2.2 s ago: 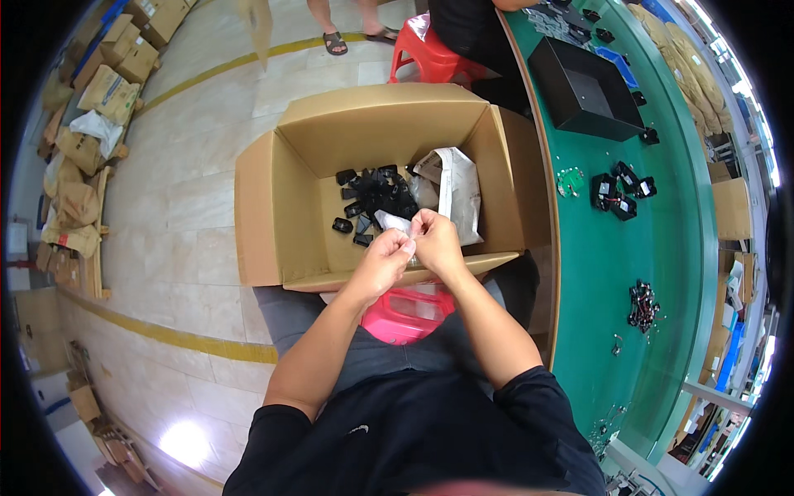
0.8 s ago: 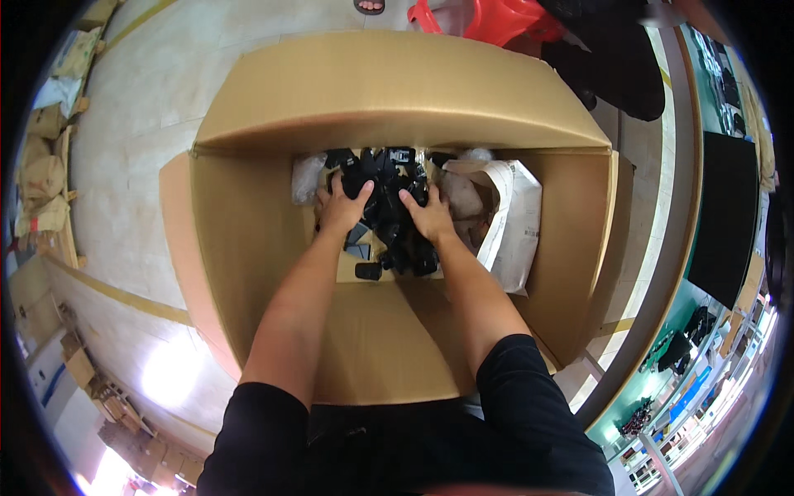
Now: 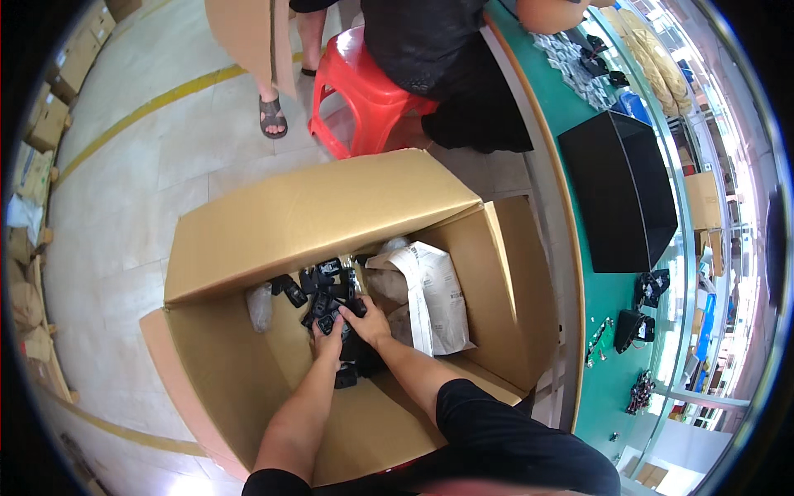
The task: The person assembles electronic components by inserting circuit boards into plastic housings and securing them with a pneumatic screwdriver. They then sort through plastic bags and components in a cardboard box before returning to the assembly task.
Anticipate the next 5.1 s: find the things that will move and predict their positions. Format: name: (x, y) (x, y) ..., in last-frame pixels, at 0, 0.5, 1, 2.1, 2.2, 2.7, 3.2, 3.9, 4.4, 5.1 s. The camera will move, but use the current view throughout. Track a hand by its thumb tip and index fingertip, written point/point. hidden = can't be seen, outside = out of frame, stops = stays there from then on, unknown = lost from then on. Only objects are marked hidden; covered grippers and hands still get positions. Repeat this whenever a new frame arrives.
bunch of black plastic housings: (340, 312) (340, 316) (322, 321) (613, 376) (613, 373) (633, 374) (627, 389) stops
bunch of black plastic housings: (360, 370) (360, 370) (360, 370) (360, 370) (360, 370) (360, 370) (374, 353) (372, 355) (384, 357) (389, 356)
left hand: (338, 314)/(317, 315) (332, 308)/(319, 313) (314, 306)/(308, 304) (616, 379)/(616, 340) (618, 376)/(619, 338) (529, 415)/(536, 394) (340, 343)/(323, 334) (367, 347)/(349, 345) (378, 339)/(371, 346) (384, 335)/(384, 342)
right hand: (340, 308)/(357, 296) (336, 312)/(351, 299) (318, 309)/(332, 295) (635, 365)/(639, 350) (636, 366)/(640, 352) (601, 390)/(621, 380) (368, 347)/(375, 327) (371, 339)/(396, 328) (382, 337)/(402, 334) (386, 334)/(392, 340)

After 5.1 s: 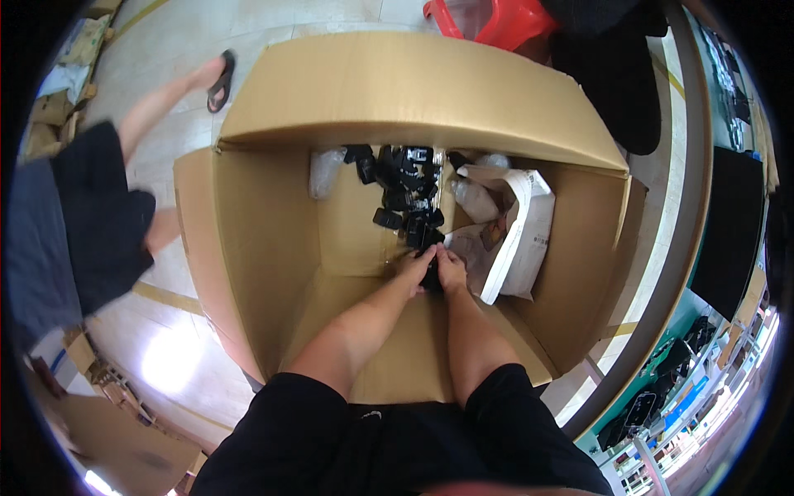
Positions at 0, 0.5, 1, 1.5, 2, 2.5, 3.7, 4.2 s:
large open cardboard box: (407, 223) (407, 223) (407, 223) (407, 223) (429, 225) (413, 151) (549, 381) (549, 381)
bunch of black plastic housings: (432, 267) (423, 237) (661, 399) (639, 382) (629, 373) stops
left hand: (436, 244)/(431, 250) (424, 208)/(425, 213) (666, 423)/(687, 387) (633, 413)/(664, 397) (344, 304)/(326, 286) (299, 233)/(286, 208) (400, 428)/(400, 410) (575, 433)/(593, 434)
right hand: (438, 244)/(440, 251) (430, 214)/(432, 216) (669, 430)/(677, 422) (654, 415)/(658, 402) (548, 456)/(555, 460) (523, 444)/(538, 444) (466, 419)/(476, 409) (476, 384)/(481, 372)

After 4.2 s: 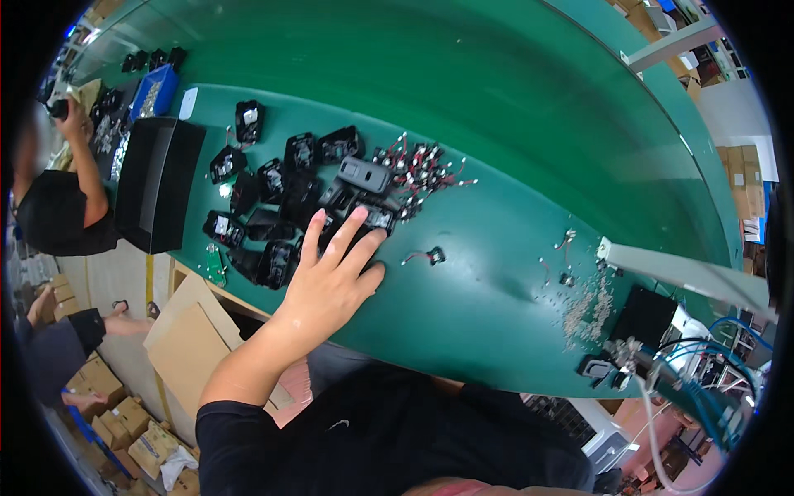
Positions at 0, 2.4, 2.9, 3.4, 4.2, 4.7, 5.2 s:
black plastic housing: hidden (461, 309) (448, 317) (452, 316) (468, 317) (472, 306) (480, 306)
small circuit board with wires: (434, 257) (469, 349) (463, 347) (464, 348) (471, 338) (475, 323) (483, 324)
left hand: (367, 293)/(380, 268) (457, 292)/(468, 276) (454, 327)/(469, 290) (451, 331)/(473, 290) (462, 327)/(488, 301) (465, 318)/(490, 292) (479, 327)/(492, 285)
right hand: (407, 315)/(407, 302) (472, 335)/(474, 334) (464, 335)/(469, 332) (465, 340)/(470, 339) (471, 331)/(475, 330) (475, 316)/(479, 313) (696, 411)/(715, 398)

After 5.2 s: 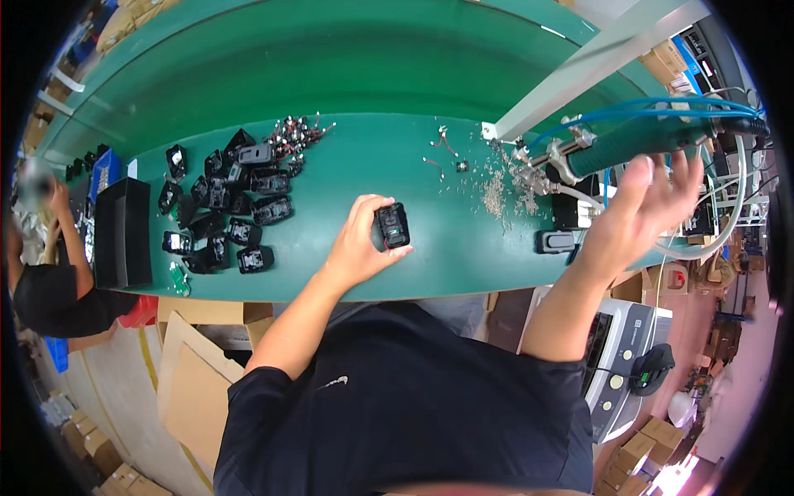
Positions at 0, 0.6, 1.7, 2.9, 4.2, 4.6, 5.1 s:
black plastic housing: (393, 226) (397, 236) (398, 240) (365, 164) (296, 90) stops
green pneumatic screwdriver: (633, 143) (545, 194) (536, 174) (625, 160) (606, 122) stops
black plastic housing: (272, 210) (272, 210) (272, 210) (272, 210) (278, 209) (333, 249) (368, 253)
small circuit board with wires: hidden hidden hidden hidden (326, 177) (411, 225) (397, 255)
left hand: (407, 248)/(391, 201) (413, 259)/(401, 208) (412, 260)/(405, 212) (381, 179)/(374, 133) (293, 229)/(277, 195) (325, 253)/(344, 230) (364, 263)/(364, 223)
right hand: (642, 158)/(663, 145) (608, 255)/(493, 142) (601, 235)/(483, 126) (648, 139)/(657, 94) (326, 185)/(321, 177) (411, 235)/(410, 223) (404, 262)/(403, 256)

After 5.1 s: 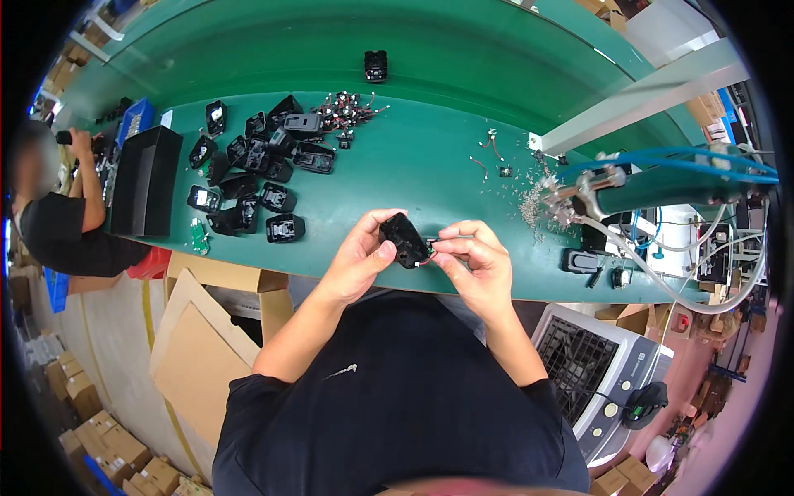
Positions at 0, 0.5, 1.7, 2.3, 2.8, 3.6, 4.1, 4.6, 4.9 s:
green pneumatic screwdriver: (664, 186) (664, 186) (664, 186) (664, 186) (621, 166) (572, 198) (621, 202) (551, 182) (558, 177)
black plastic housing: (404, 239) (411, 252) (414, 249) (423, 220) (428, 218) (427, 219) (427, 222) stops
small circuit board with wires: (431, 247) (429, 242) (413, 250) (423, 226) (428, 228) hidden hidden hidden hidden
left hand: (398, 249)/(401, 209) (426, 265)/(411, 236) (422, 269)/(408, 223) (431, 241)/(423, 187) (433, 248)/(426, 220) (433, 251)/(424, 229) (431, 252)/(428, 212) (432, 254)/(431, 202) (433, 254)/(430, 201)
right hand: (436, 255)/(437, 249) (429, 243)/(435, 240) (413, 242)/(420, 230) (454, 239)/(469, 219) (680, 204)/(615, 117) (606, 258)/(509, 156) (664, 275)/(575, 129) (584, 234)/(491, 144) (599, 230)/(504, 138)

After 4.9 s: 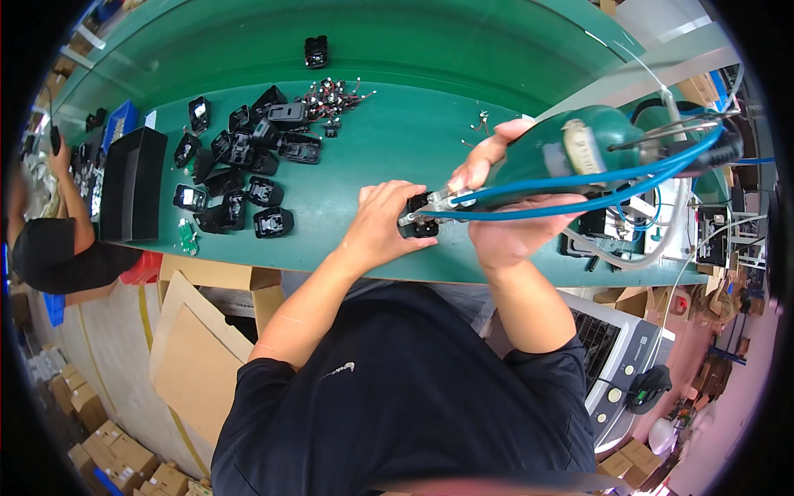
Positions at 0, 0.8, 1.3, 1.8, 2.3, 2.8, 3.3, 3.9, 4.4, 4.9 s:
green pneumatic screwdriver: (556, 159) (555, 168) (543, 174) (657, 167) (659, 125) stops
black plastic housing: (421, 216) (417, 216) (415, 216) (408, 70) (365, 50) stops
black plastic housing: (299, 148) (299, 148) (299, 148) (300, 147) (301, 146) (294, 163) (308, 232) (374, 230) (413, 225) (406, 228)
small circuit board with wires: hidden hidden hidden hidden hidden hidden (355, 127) (424, 211) (424, 237) (415, 239)
left hand: (428, 243)/(422, 188) (429, 244)/(423, 191) (429, 242)/(422, 186) (412, 97)/(412, 57) (308, 148)/(305, 117) (313, 171)/(309, 149) (321, 226)/(321, 210) (395, 254)/(374, 208) (423, 255)/(415, 190) (417, 257)/(410, 199)
right hand: (603, 213)/(497, 118) (604, 222)/(498, 124) (580, 226)/(479, 139) (640, 160)/(688, 140) (448, 191)/(452, 165) (337, 142)/(341, 131) (352, 136)/(357, 118) (424, 216)/(425, 204) (432, 240)/(435, 234) (421, 243)/(423, 239)

